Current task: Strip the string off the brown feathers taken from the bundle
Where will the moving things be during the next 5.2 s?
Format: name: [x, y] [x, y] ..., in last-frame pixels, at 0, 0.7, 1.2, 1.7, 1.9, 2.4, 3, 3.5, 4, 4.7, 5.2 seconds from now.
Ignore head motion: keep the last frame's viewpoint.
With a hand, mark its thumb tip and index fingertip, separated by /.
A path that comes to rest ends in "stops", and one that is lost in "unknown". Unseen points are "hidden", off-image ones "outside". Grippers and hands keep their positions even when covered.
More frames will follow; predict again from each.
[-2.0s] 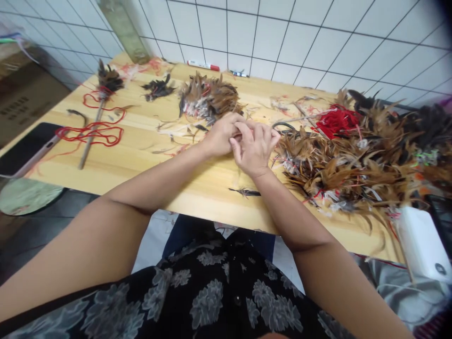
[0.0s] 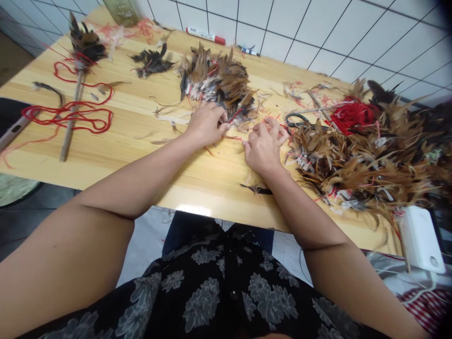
small bunch of brown and dark feathers: hidden hidden hidden [236, 123] [237, 125] [258, 113] [255, 116] [248, 120] stops
left hand: [224, 126]/[223, 123] [217, 106]/[213, 105] [228, 118]/[223, 120] [239, 134]/[228, 130] [240, 138]/[230, 133] [228, 121]/[228, 119] [228, 123]/[228, 121] [247, 125]/[234, 122] [248, 124]/[234, 124] [247, 125]/[234, 124] [247, 129]/[236, 126]
right hand: [246, 142]/[243, 138] [245, 139]/[245, 131] [252, 132]/[247, 132] [233, 136]/[232, 134] [232, 135]/[232, 138] [251, 118]/[248, 128] [247, 120]/[245, 129] [240, 123]/[241, 135] [239, 123]/[241, 134] [238, 126]/[240, 134] [239, 134]/[243, 137]

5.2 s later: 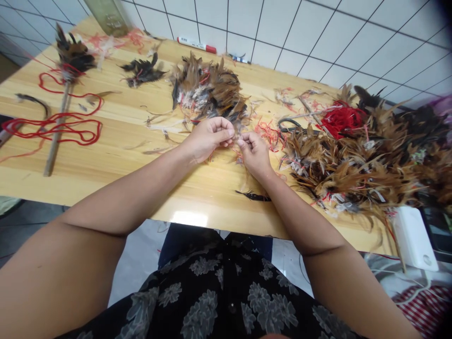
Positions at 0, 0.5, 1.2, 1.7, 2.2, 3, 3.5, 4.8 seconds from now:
slender brown feather: hidden hidden hidden hidden hidden hidden [232, 103] [238, 111]
short piece of red string: hidden hidden hidden hidden hidden hidden [219, 142] [237, 141]
left hand: [240, 136]/[229, 133] [240, 142]/[231, 138] [220, 136]/[219, 133] [236, 139]/[229, 136] [240, 141]/[230, 137] [209, 118]/[201, 117] [230, 122]/[219, 118] [239, 136]/[231, 134]
right hand: [233, 140]/[237, 144] [233, 143]/[234, 145] [238, 148]/[233, 142] [235, 143]/[233, 141] [233, 143]/[235, 147] [234, 134]/[238, 143] stops

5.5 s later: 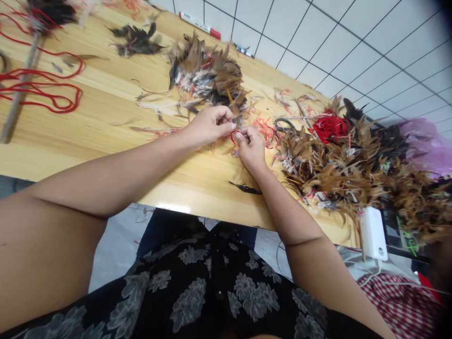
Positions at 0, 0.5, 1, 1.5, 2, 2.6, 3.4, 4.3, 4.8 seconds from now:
short piece of red string: [234, 138] [224, 142] stops
left hand: [234, 132]/[229, 127] [236, 133]/[231, 128] [237, 129]/[230, 122] [183, 104]/[181, 99] [188, 110]/[188, 104] [184, 110]/[184, 107] [232, 127]/[221, 121] [240, 135]/[230, 124] [237, 135]/[228, 130]

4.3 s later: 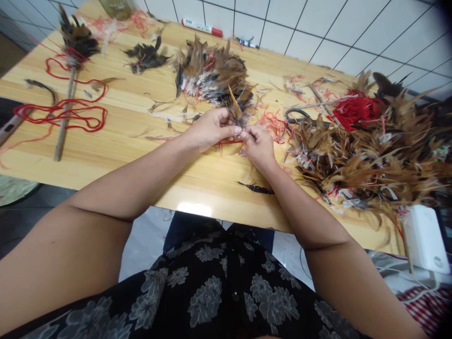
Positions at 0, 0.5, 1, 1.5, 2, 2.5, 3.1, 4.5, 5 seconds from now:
narrow dark feather: hidden hidden hidden [208, 119] [213, 94] [231, 107] hidden hidden hidden
left hand: [247, 133]/[236, 123] [244, 133]/[235, 129] [231, 120]/[224, 114] [199, 123]/[194, 117] [215, 110]/[209, 107] [235, 127]/[228, 122] [223, 115]/[222, 110] [242, 130]/[230, 126] [246, 134]/[232, 128]

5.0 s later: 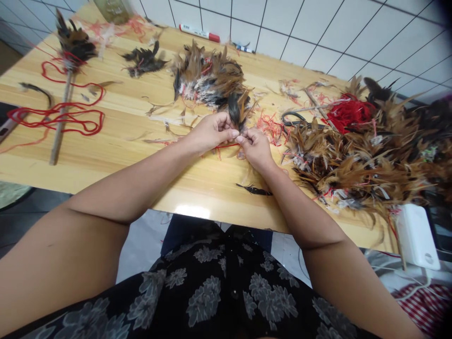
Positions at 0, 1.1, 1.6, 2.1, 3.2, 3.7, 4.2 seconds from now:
left hand: [244, 136]/[230, 131] [224, 117]/[221, 114] [212, 121]/[212, 118] [228, 118]/[223, 120] [241, 133]/[235, 128] [240, 140]/[236, 135] [236, 131]/[230, 125]
right hand: [230, 137]/[242, 143] [233, 134]/[245, 142] [233, 126]/[248, 139] [234, 128]/[247, 140] [229, 131]/[244, 142] [233, 142]/[242, 146] [234, 138]/[244, 144]

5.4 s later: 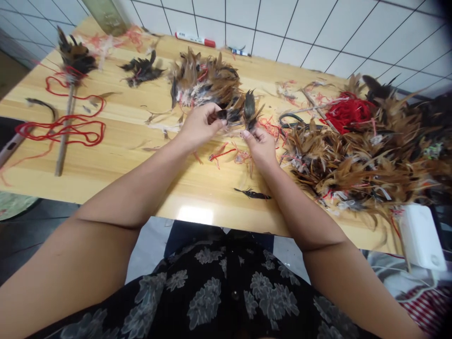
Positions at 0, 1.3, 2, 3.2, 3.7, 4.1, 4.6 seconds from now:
small bunch of brown and dark feathers: [250, 111] [238, 117] [239, 117] [240, 115] [241, 115] [238, 118] [234, 118]
dark brown feather: [227, 115] [232, 133] hidden hidden hidden hidden hidden
left hand: [229, 126]/[220, 119] [234, 143]/[237, 136] [238, 140]/[232, 136] unknown
right hand: [235, 126]/[246, 140] [241, 139]/[239, 142] [233, 139]/[243, 146] [234, 134]/[239, 143] unknown

